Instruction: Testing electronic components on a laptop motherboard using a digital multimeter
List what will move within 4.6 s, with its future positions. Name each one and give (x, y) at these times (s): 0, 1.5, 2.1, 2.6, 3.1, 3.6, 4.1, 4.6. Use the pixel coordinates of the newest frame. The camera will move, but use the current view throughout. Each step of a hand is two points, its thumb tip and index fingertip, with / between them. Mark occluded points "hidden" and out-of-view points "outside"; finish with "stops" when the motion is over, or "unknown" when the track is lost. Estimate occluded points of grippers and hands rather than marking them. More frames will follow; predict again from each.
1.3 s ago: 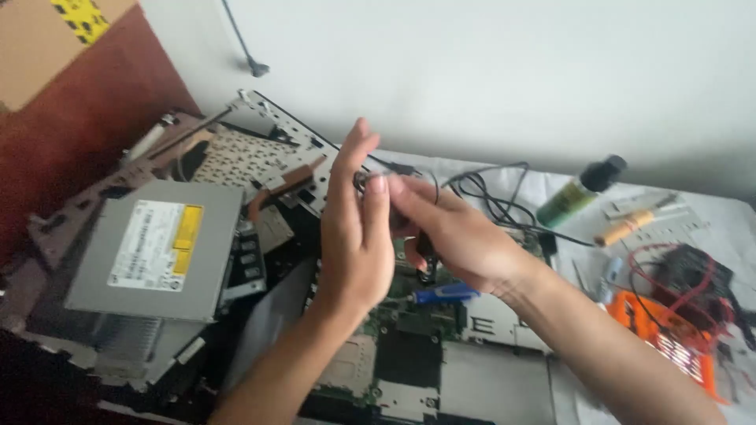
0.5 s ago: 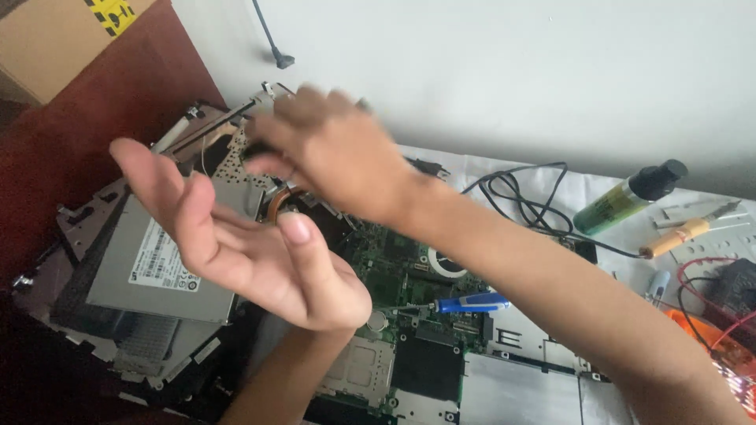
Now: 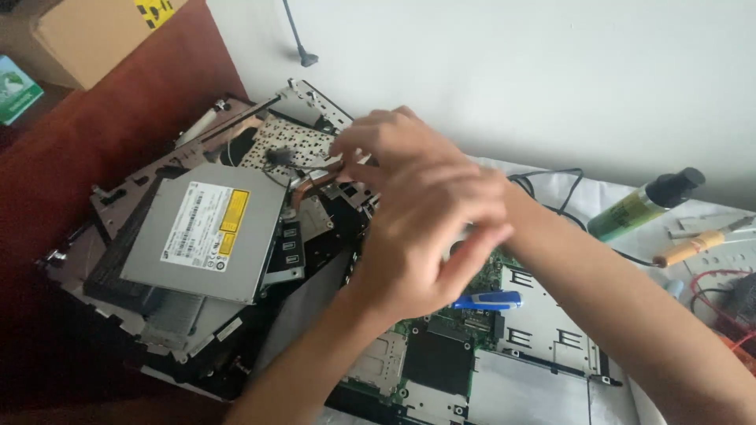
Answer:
silver optical drive with yellow label: (207, 231) (215, 209) (226, 195) (227, 193) (217, 183) (228, 179) stops
small circuit board with black cable: hidden hidden hidden hidden (467, 291) (574, 296) (565, 301) (537, 296)
blue-handled screwdriver: (482, 301) (482, 301) (482, 301) (482, 301) (482, 301) (482, 301) (499, 284) (460, 218)
left hand: (502, 224)/(493, 212) (203, 267)/(194, 217) (221, 270)/(210, 217) (217, 273)/(201, 222) (226, 258)/(216, 217) (476, 322)/(489, 279) (470, 306)/(475, 274) (436, 238)/(437, 213)
right hand: (342, 173)/(332, 152) (269, 285)/(268, 199) (269, 272)/(282, 255) (285, 272)/(291, 264) (488, 289)/(469, 297) (565, 282)/(560, 271) (556, 289)/(554, 289) (534, 310)/(544, 294)

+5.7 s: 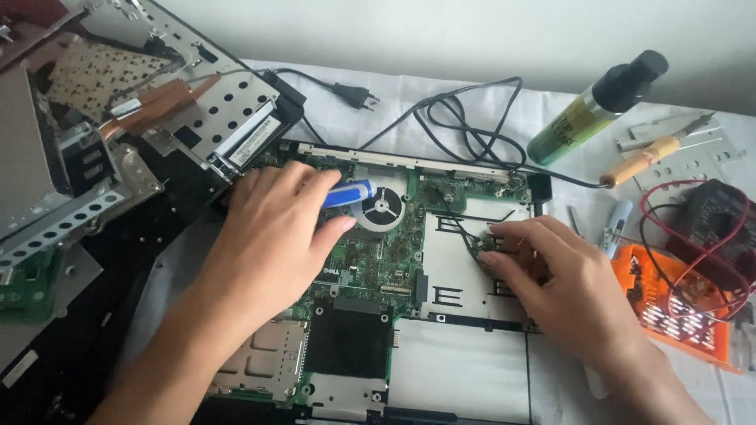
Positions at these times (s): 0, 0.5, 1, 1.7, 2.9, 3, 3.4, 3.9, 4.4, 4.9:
black digital multimeter: (718, 228) (718, 228) (718, 228) (754, 200) (412, 209) (415, 209) (406, 197) (390, 198) (407, 218) (413, 258)
red test lead: (691, 230) (691, 230) (690, 213) (688, 193) (384, 296) (380, 304) (368, 394) (400, 392) (406, 377) (425, 370)
left hand: (347, 224)/(335, 174) (333, 180)/(300, 112) (345, 191)/(330, 138) (355, 188)/(352, 140) (372, 215)/(376, 127) (365, 245)/(376, 125) (361, 247)/(359, 191) (399, 226)/(392, 201) (390, 227)/(366, 267) (360, 241)/(353, 296)
right hand: (491, 260)/(492, 232) (491, 263)/(490, 236) (619, 208)/(614, 195) (685, 195)/outside (455, 226)/(409, 199) (456, 225)/(412, 203) (443, 237)/(415, 200) (390, 301)/(390, 193) (434, 294)/(411, 228) (452, 311)/(393, 243)

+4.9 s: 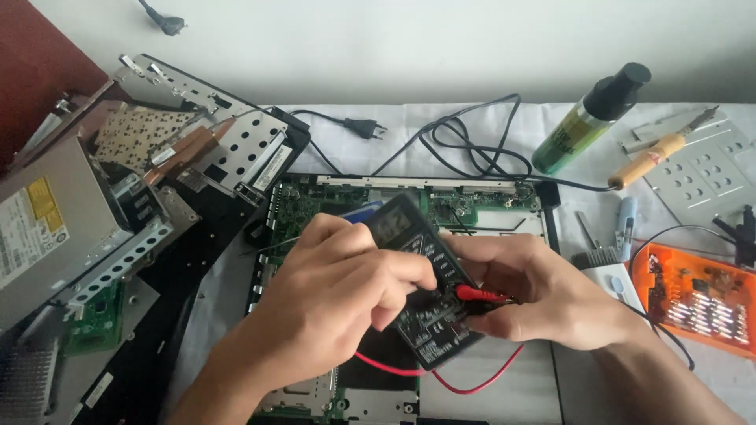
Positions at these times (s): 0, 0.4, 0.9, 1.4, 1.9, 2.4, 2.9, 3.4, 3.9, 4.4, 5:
black digital multimeter: (423, 279) (421, 289) (406, 274) (438, 204) (259, 167) (321, 269) (308, 310) (311, 333) stops
red test lead: (443, 380) (447, 390) (417, 396) (393, 365) (443, 212) (549, 262) (611, 255) (633, 304) (699, 348) (516, 267) (611, 224)
black test probe with lead: hidden hidden hidden hidden hidden (607, 226) (619, 246) (638, 357) (676, 391) (670, 297) (670, 343)
left hand: (375, 268)/(373, 316) (386, 276)/(395, 314) (418, 279)/(354, 314) (390, 252)/(363, 169) (249, 195)/(240, 144) (295, 257)/(290, 209) (314, 304)/(283, 256) (472, 291)/(573, 286) (580, 290)/(693, 335) (429, 218)/(432, 208) (535, 327)/(551, 280)
right hand: (465, 324)/(406, 266) (466, 329)/(410, 255) (445, 320)/(403, 242) (455, 293)/(439, 176) (525, 225)/(512, 208) (730, 144)/(671, 148) outside/(616, 131) outside/(527, 189) (752, 282)/(548, 133) (734, 168)/(559, 162) (646, 217)/(581, 194)

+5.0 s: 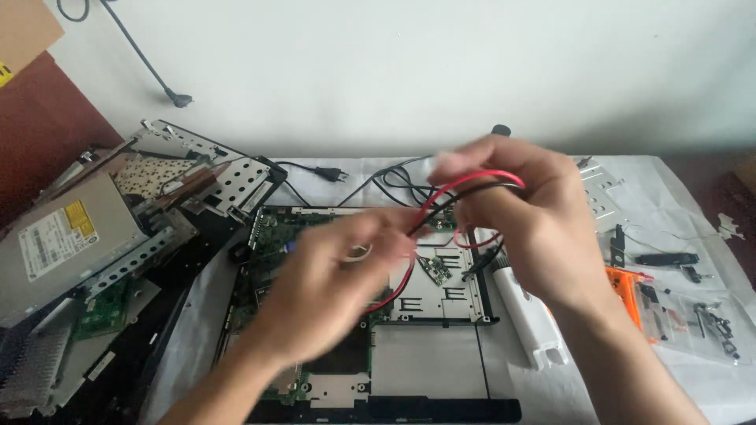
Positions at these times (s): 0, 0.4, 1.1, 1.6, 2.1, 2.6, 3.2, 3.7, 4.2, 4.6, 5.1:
small circuit board with black cable: (436, 270) (436, 270) (437, 266) (437, 263) (442, 255) (506, 188) (444, 244) (419, 240) (414, 277) stops
black digital multimeter: (285, 300) (285, 300) (285, 300) (291, 292) (293, 299) (424, 261) (424, 272) (422, 264) stops
red test lead: (443, 195) (339, 131) (393, 180) (317, 171) (323, 177) (414, 165) (397, 176) (367, 175) (318, 165) (340, 183) (352, 196)
black test probe with lead: (484, 260) (476, 244) (452, 252) (269, 256) (278, 255) (426, 209) (421, 229) (352, 237) (301, 204) (348, 215) (373, 238)
left hand: (401, 240)/(426, 235) (249, 130)/(282, 135) (460, 274)/(457, 262) (315, 301)/(275, 268) (315, 361)/(281, 268) (446, 327)/(414, 233) (437, 327)/(424, 227) (365, 276)/(337, 279) (276, 158)/(304, 187) (367, 221)/(399, 226) (401, 240)/(422, 230)
right hand: (462, 192)/(431, 183) (451, 229)/(457, 249) (443, 142)/(417, 161) (431, 265)/(436, 251) (432, 265)/(444, 249) (508, 190)/(512, 187) (456, 249)/(438, 226) (428, 241)/(429, 232) (416, 263)/(415, 263) (410, 269)/(406, 253) (403, 273)/(398, 264)

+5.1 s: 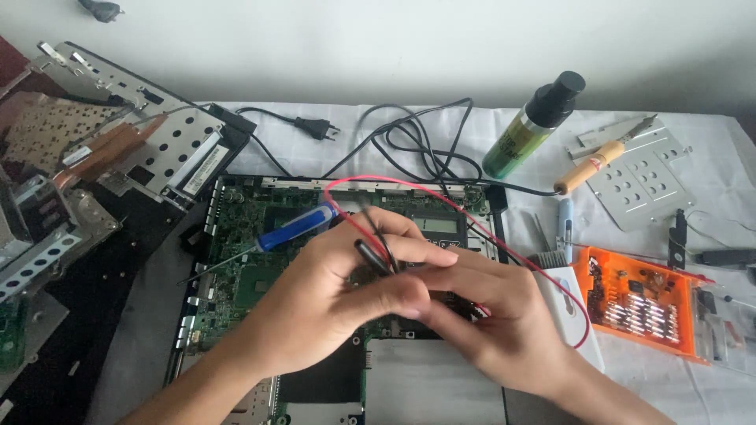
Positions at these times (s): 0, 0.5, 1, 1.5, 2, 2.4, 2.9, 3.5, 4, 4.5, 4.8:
red test lead: (343, 201) (342, 214) (344, 226) (351, 239) (346, 230) stops
black test probe with lead: (374, 260) (580, 218) (522, 257) (503, 277) (496, 275) (492, 272) (490, 276) (492, 274) (488, 278) stops
left hand: (421, 287)/(450, 255) (372, 245)/(388, 222) (400, 272)/(417, 266) (404, 287)/(413, 292) (406, 273)/(402, 273) (406, 274)/(400, 276) (407, 277)/(400, 278) (404, 277)/(396, 278) (403, 277)/(398, 277) (403, 264)/(406, 266) (407, 259)/(402, 257)
right hand: (416, 306)/(408, 290) (568, 242)/(563, 225) (479, 273)/(485, 261) (464, 291)/(465, 278) (456, 288)/(461, 275) (454, 284)/(457, 269) (450, 288)/(452, 273) (452, 286)/(452, 272) (449, 288)/(443, 271) stops

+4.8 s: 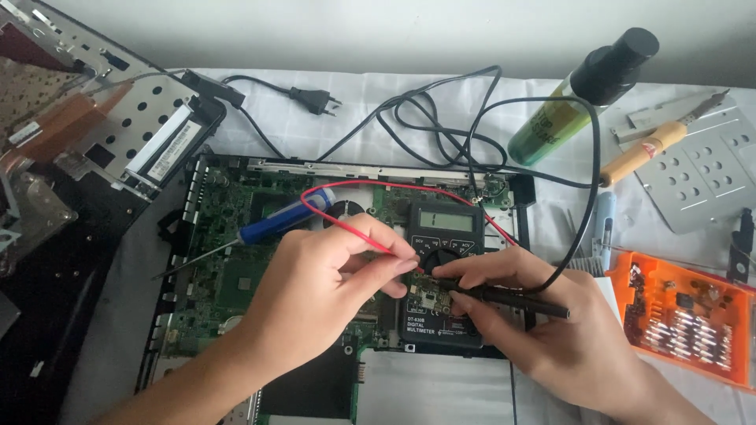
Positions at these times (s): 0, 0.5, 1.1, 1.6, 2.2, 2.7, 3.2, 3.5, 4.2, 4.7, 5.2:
left hand: (409, 267)/(404, 263) (409, 270)/(407, 269) (401, 269)/(406, 270) (400, 272)/(406, 271) (404, 265)/(403, 269) (401, 265)/(401, 272) (405, 268)/(405, 274) (406, 278)/(409, 281) (402, 277)/(395, 281) (402, 276)/(395, 278) (412, 293)/(412, 290)

